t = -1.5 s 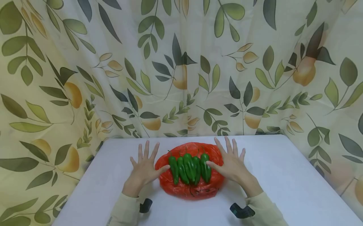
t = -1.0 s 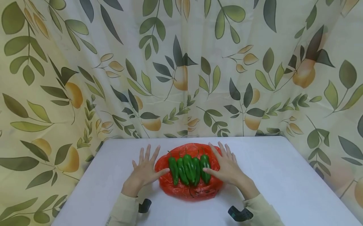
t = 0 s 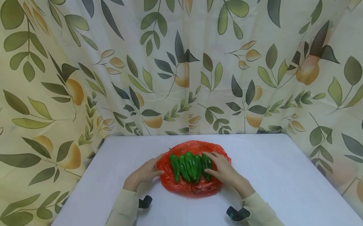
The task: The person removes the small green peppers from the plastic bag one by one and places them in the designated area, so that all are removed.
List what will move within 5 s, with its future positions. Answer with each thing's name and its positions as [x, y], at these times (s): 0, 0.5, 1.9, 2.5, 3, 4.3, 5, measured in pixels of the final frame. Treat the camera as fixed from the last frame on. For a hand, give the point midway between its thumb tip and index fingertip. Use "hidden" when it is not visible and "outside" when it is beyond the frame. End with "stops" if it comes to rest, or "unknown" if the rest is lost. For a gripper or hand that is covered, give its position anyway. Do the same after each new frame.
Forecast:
small green pepper: [206, 166] [207, 166] [213, 161] [223, 152] [228, 150] [233, 150] [233, 151]
right hand: [210, 161] [208, 164] [216, 158] [226, 148] [233, 146] [237, 146] [238, 146]

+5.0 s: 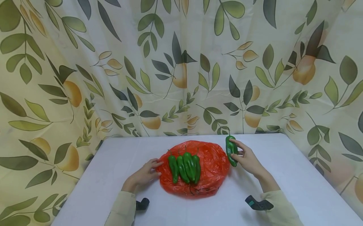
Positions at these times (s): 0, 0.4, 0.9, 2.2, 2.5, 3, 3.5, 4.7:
small green pepper: [231, 151] [233, 152] [235, 156] [234, 160] stops
right hand: [236, 146] [238, 148] [240, 152] [240, 153] [240, 151] [236, 147] [222, 150] [198, 167]

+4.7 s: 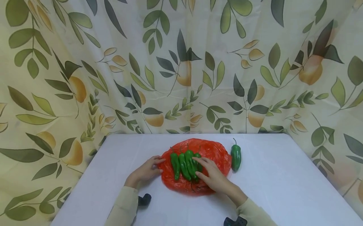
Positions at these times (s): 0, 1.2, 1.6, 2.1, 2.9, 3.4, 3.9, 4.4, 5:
small green pepper: [191, 164] [191, 164] [193, 163] [195, 162] [199, 158] [205, 156] [214, 153] [223, 149] [234, 148]
right hand: [200, 165] [195, 168] [197, 167] [201, 165] [204, 162] [210, 160] [218, 155] [227, 149] [237, 148]

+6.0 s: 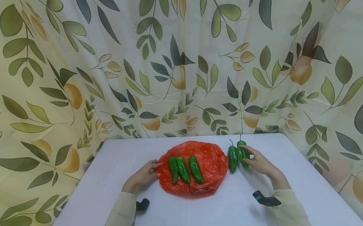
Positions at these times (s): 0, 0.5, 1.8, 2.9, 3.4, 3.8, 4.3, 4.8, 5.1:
right hand: [247, 153] [248, 156] [249, 154] [244, 149] [237, 147] [229, 149] [218, 155] [205, 164] [203, 167]

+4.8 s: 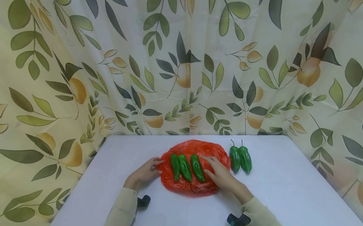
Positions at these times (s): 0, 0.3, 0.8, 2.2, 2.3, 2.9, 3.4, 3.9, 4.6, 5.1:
small green pepper: [197, 168] [197, 168] [197, 169] [199, 164] [199, 164] [205, 159] [214, 155] [225, 150] [241, 148] [250, 148]
right hand: [208, 164] [205, 166] [203, 170] [204, 169] [205, 168] [211, 163] [220, 159] [230, 152] [245, 150] [254, 150]

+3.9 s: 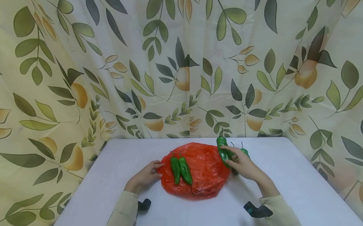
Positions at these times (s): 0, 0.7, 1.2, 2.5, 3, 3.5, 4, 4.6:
small green pepper: [225, 152] [240, 150] [250, 150] [256, 161] stops
right hand: [230, 154] [245, 152] [253, 152] [263, 158] [262, 158] [263, 154] [257, 150] [242, 151]

